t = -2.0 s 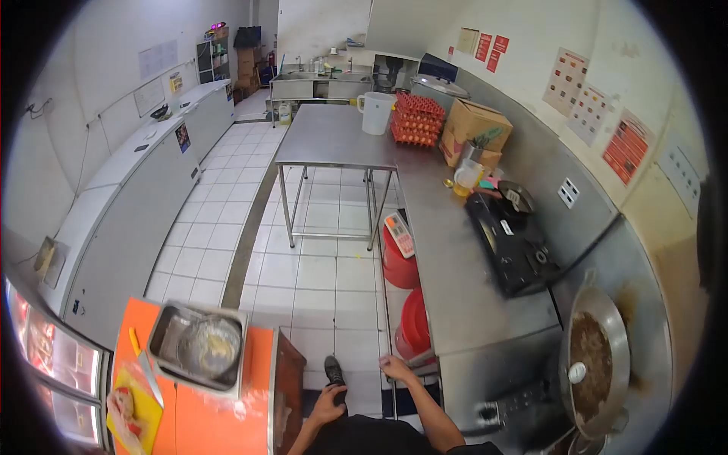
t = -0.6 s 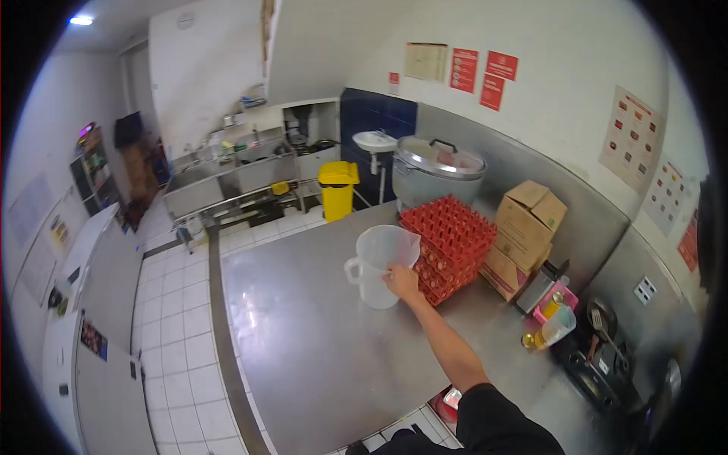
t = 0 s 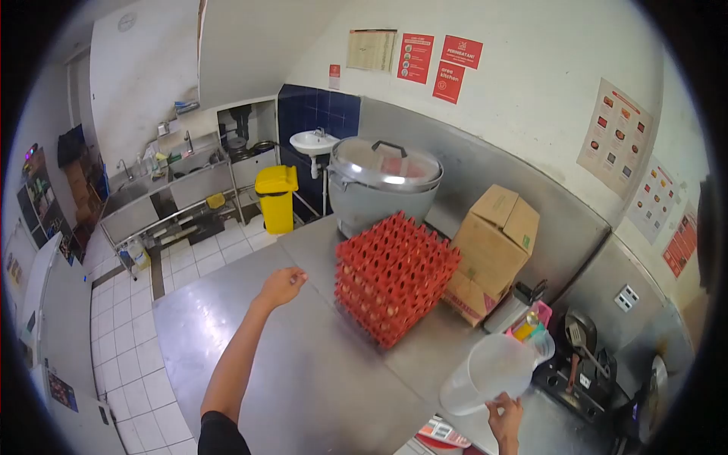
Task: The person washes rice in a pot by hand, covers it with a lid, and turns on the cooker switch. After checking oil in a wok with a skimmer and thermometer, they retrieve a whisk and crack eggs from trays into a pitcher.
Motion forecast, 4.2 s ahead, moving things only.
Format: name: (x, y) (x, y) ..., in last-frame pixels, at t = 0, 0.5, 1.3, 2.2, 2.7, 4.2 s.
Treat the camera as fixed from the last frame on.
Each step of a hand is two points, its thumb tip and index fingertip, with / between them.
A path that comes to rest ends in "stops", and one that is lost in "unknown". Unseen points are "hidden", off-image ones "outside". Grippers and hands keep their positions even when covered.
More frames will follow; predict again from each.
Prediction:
large translucent plastic pitcher: (489, 373) (508, 364) (508, 364) (508, 364) (508, 364) hidden
stack of red egg trays: (392, 287) (392, 287) (397, 277) (376, 291) (383, 305) (297, 386)
empty red egg tray: (398, 259) (398, 259) (409, 258) (381, 273) (390, 292) (306, 359)
left hand: (304, 277)/(302, 276) (370, 225)/(355, 236) (383, 220)/(364, 230) (333, 272)/(339, 272) (340, 317)/(332, 318) outside
right hand: (491, 404)/(495, 404) (494, 341)/(490, 339) (437, 275)/(437, 286) (403, 331)/(398, 333) (423, 349)/(415, 351) (291, 450)/(292, 440)

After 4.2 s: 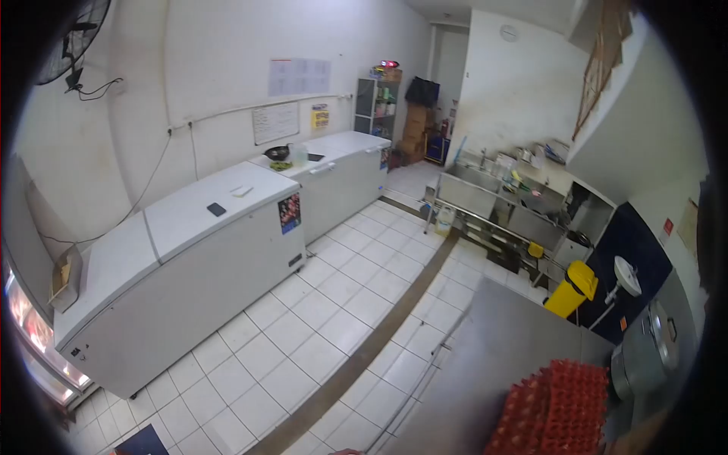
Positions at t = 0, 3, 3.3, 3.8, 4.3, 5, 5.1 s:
small clear measuring jug: hidden (365, 71) (365, 71) (367, 70) (367, 81) (376, 121) (378, 119)
left hand: outside/(364, 452) (377, 75)/(377, 74) (372, 70)/(371, 69) (368, 70)/(366, 68) (372, 84)/(370, 83) (379, 123)/(377, 120) (380, 121)/(378, 118)
right hand: (476, 452)/(480, 448) (426, 146)/(427, 148) (423, 135)/(423, 137) (399, 114)/(399, 114) (376, 108)/(376, 109) stops

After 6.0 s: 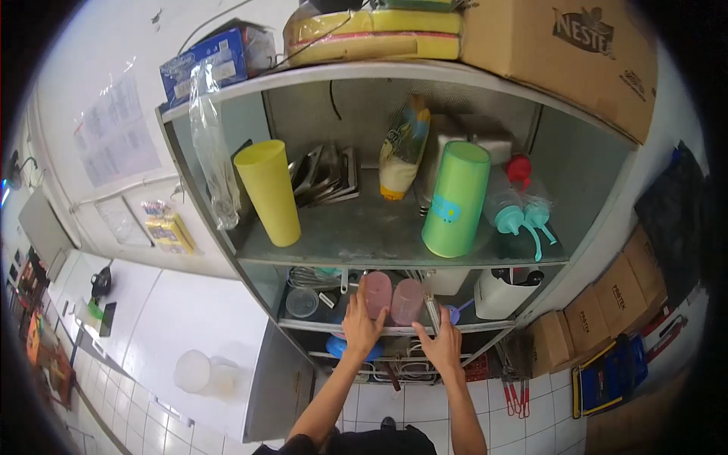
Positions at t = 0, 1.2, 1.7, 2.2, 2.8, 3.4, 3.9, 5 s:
small clear measuring jug: (205, 374) (204, 376) (117, 415) (80, 427) hidden hidden hidden hidden
metal whisk: (315, 278) outside outside outside hidden hidden hidden hidden
right hand: (417, 325)/(438, 307) (203, 392)/(210, 378) unknown

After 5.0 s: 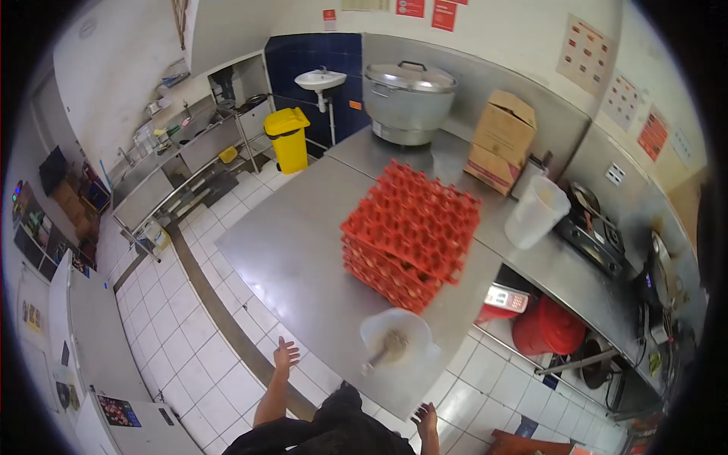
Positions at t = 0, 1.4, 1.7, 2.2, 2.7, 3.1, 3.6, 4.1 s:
left hand: (280, 337)/(293, 345) (271, 303)/(286, 315) (270, 301)/(284, 316) (420, 344)/(411, 339) (491, 384)/(482, 382) (553, 359)/(550, 358) (679, 307)/(679, 306) (675, 300)/(677, 298)
right hand: (429, 401)/(419, 400) (424, 397)/(415, 392) (422, 396)/(412, 391) (443, 404)/(428, 404) outside (546, 426)/(541, 426) (582, 420)/(579, 419) (594, 411)/(593, 410)

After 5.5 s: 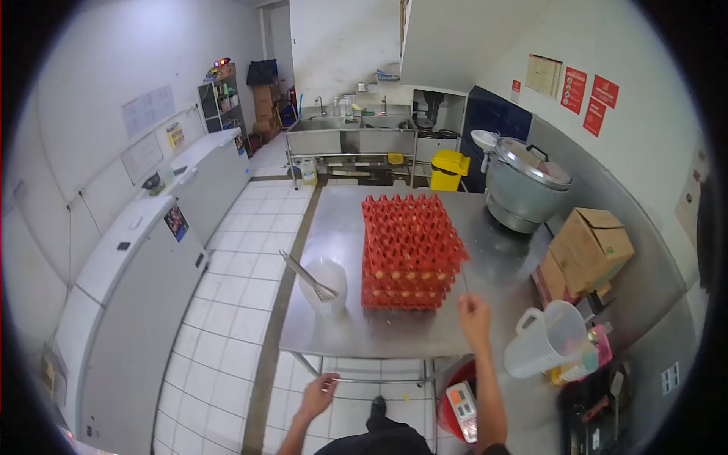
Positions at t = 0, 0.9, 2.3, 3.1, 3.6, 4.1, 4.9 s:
empty red egg tray: (412, 231) (497, 231) (484, 273) stops
brown egg: hidden (396, 210) (309, 248) (295, 256) (305, 258) (308, 265) (322, 243)
brown egg: hidden (409, 208) (342, 248) (331, 267) (325, 271) (328, 271) (345, 254)
left hand: (336, 382)/(337, 377) (376, 224)/(380, 219) (321, 259)/(305, 250) (309, 263)/(301, 253) (314, 266)/(313, 256) (320, 275)/(320, 260) (336, 251)/(333, 241)
right hand: (462, 299)/(462, 302) (513, 254)/(510, 253) (357, 243)/(345, 247) (333, 261)/(330, 264) (324, 264)/(322, 269) (326, 276)/(325, 260) (340, 255)/(341, 235)

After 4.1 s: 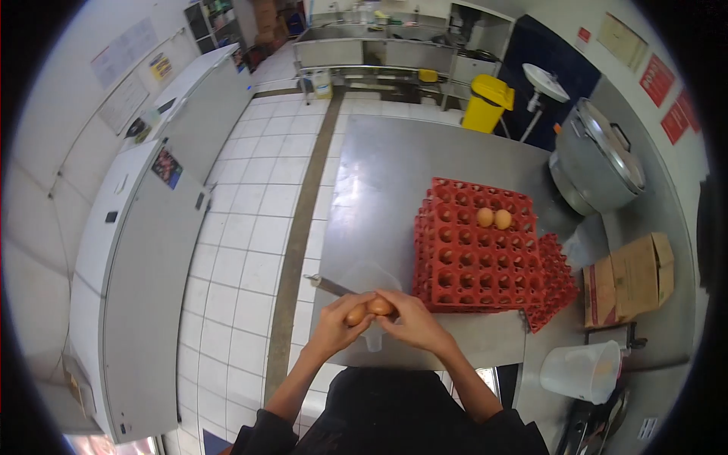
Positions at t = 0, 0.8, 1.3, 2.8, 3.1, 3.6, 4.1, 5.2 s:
brown egg: (356, 314) (385, 304) (397, 304) (368, 304) (374, 304) (374, 303) (491, 272) (474, 277)
brown egg: (381, 306) (416, 301) (451, 276) stops
brown egg: (485, 217) (485, 217) (484, 216) (392, 304) (399, 308) (395, 314) (497, 295) (388, 311)
brown egg: (503, 220) (503, 220) (503, 220) (503, 220) (503, 220) (503, 220) (503, 220) (357, 311)
left hand: (370, 317)/(371, 295) (406, 304)/(401, 285) (413, 303)/(409, 290) (373, 311)/(360, 286) (373, 315)/(371, 291) (372, 315)/(381, 297) (499, 273)/(500, 255) (374, 319)/(354, 303)
right hand: (380, 317)/(377, 288) (414, 317)/(415, 278) (488, 226)/(497, 206) (383, 310)/(381, 291) (380, 312)/(378, 291) (387, 313)/(392, 288) (500, 289)/(509, 278) (396, 311)/(384, 295)

